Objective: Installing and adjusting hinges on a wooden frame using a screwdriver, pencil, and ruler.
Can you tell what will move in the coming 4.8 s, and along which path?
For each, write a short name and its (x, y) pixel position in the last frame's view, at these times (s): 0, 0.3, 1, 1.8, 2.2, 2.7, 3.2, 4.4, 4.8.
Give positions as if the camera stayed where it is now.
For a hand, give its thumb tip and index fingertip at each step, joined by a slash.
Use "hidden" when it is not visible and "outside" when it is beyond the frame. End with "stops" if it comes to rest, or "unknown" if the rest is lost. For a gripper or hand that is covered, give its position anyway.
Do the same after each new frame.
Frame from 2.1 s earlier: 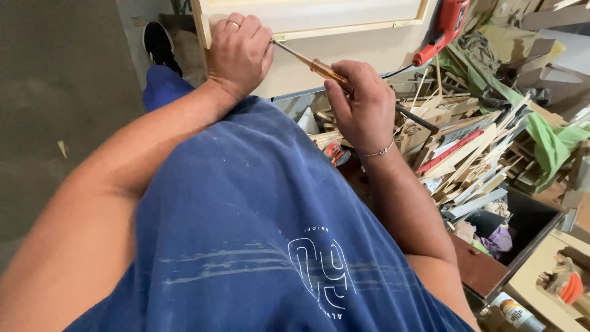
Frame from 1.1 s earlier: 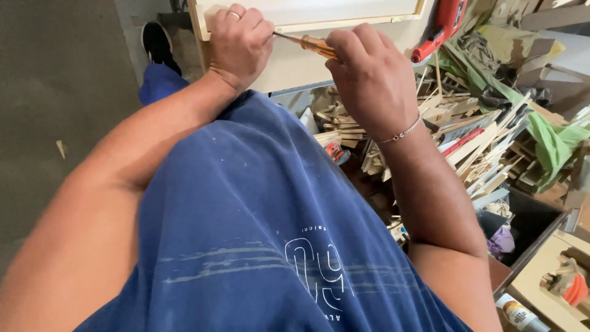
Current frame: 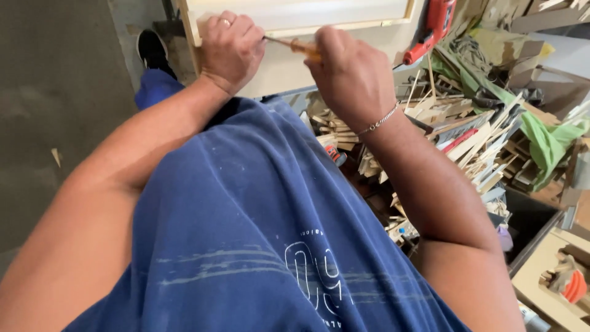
amber-handled screwdriver: (298, 46) (303, 46) (284, 44) (277, 38) (287, 40) (282, 35) (298, 33) (321, 64) (320, 55)
left hand: (262, 38)/(255, 39) (265, 39)/(258, 35) (247, 54)/(247, 37) (243, 50)/(249, 38) (247, 47)/(253, 39) (243, 47)/(251, 40) (243, 45)/(250, 40) (261, 50)/(266, 35) (257, 63)/(267, 32)
right hand: (309, 63)/(327, 48) (302, 58)/(331, 35) (319, 53)/(296, 41) (319, 51)/(294, 33) (307, 50)/(302, 43) (316, 46)/(291, 32) (325, 35)/(318, 35) (333, 75)/(335, 66) (331, 58)/(333, 49)

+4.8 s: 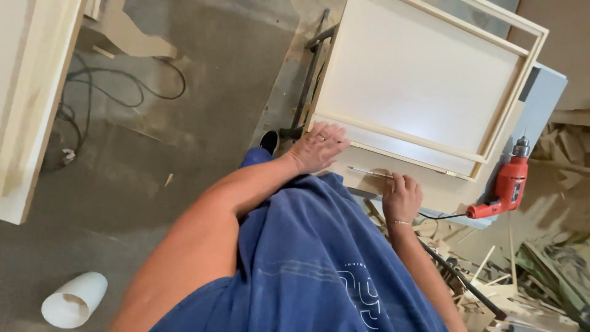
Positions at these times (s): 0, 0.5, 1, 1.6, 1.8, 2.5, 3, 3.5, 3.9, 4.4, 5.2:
thin yellow screwdriver: hidden hidden outside outside outside (337, 146) (385, 186) (383, 153) (377, 146) (371, 143) (364, 133)
left hand: (335, 160)/(348, 142) (203, 4)/outside outside outside outside (310, 106)/(307, 104) (332, 156)/(333, 148) (345, 147)/(345, 137) (349, 145)/(345, 140) (350, 140)/(341, 141) (346, 145)/(342, 140)
right hand: (390, 181)/(393, 175) (364, 189)/(373, 179) (347, 191)/(348, 190) (348, 184)/(349, 185) (347, 186)/(347, 187) (361, 165)/(366, 142) (393, 200)/(396, 192) (388, 168)/(387, 166) (385, 165)/(385, 164) (381, 161)/(380, 161) (381, 153)/(381, 149)

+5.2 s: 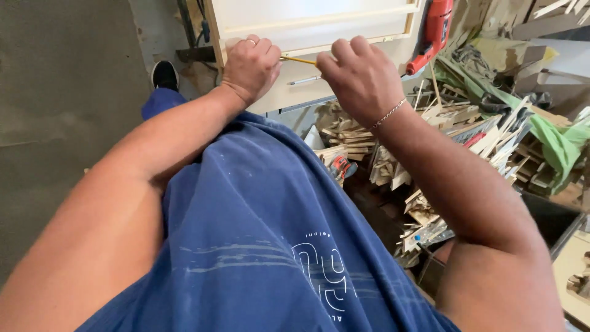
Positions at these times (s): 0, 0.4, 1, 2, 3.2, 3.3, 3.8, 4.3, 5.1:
thin yellow screwdriver: (310, 63) (317, 64) (310, 65) (307, 65) (302, 64) (303, 63) (320, 69) stops
left hand: (278, 63)/(272, 60) (270, 87)/(279, 61) stops
right hand: (332, 70)/(331, 67) (334, 64)/(346, 84) (318, 69)/(320, 74) (320, 74)/(309, 68) (320, 74)/(312, 76) (319, 67)/(314, 68) (333, 76)/(325, 68) (341, 69)/(333, 65) (340, 73)/(332, 69)

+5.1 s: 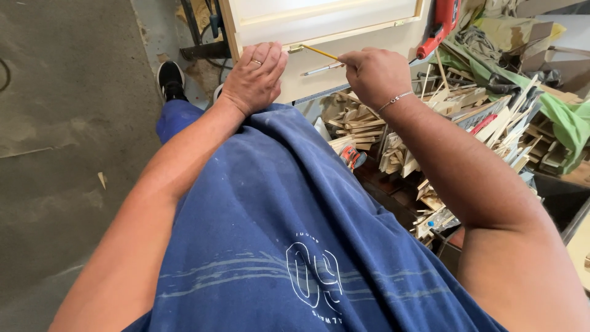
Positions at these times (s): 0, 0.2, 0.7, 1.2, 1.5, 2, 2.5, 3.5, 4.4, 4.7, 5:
thin yellow screwdriver: (332, 57) (329, 53) (328, 49) (326, 49) (320, 50) (328, 55) (326, 49) (330, 43) (341, 48) (384, 77) (434, 69)
left hand: (278, 79)/(287, 53) (277, 82)/(286, 53) (278, 84)/(287, 54) (279, 77)/(288, 53) (278, 77)/(287, 54) (282, 78)/(288, 54) (281, 76)/(289, 52) (284, 78)/(289, 52) (288, 77)/(293, 47) (287, 77)/(295, 56) (294, 78)/(303, 51)
right hand: (350, 63)/(341, 59) (355, 68)/(340, 57) (349, 60)/(335, 48) (346, 53)/(328, 48) (337, 65)/(342, 65) (340, 64)/(335, 56) (346, 49)/(332, 50) (354, 52)/(349, 53) (353, 50)/(344, 56) (380, 95)/(377, 80) (435, 88)/(441, 80)

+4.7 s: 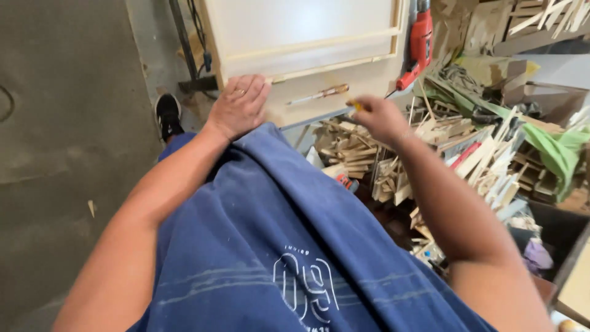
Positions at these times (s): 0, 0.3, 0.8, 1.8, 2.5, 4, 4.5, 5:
thin yellow screwdriver: (355, 104) (403, 98) (423, 68) (411, 64) (416, 67) (410, 59) (424, 60) (418, 64)
left hand: (263, 105)/(270, 86) (272, 106)/(279, 82) (296, 97)/(281, 76) (279, 81)/(264, 81) (274, 87)/(272, 76) stops
right hand: (352, 121)/(350, 108) (406, 115)/(411, 108) (428, 75)/(427, 65) (415, 72)/(415, 65) (424, 67)/(425, 69) (412, 61)/(423, 60) (429, 62)/(430, 59) (426, 66)/(425, 63)

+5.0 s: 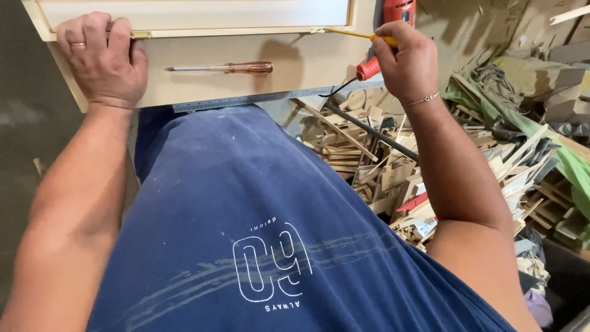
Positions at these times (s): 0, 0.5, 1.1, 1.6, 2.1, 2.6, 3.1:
thin yellow screwdriver: (368, 36) (368, 38) (370, 24) (372, 25) (375, 25) (373, 25) (366, 30)
right hand: (378, 40)/(378, 36) (377, 42)/(378, 38) (386, 29)/(391, 17) (392, 23)/(397, 19) (393, 23)/(399, 21) (392, 24)/(395, 21) (380, 37)/(385, 30)

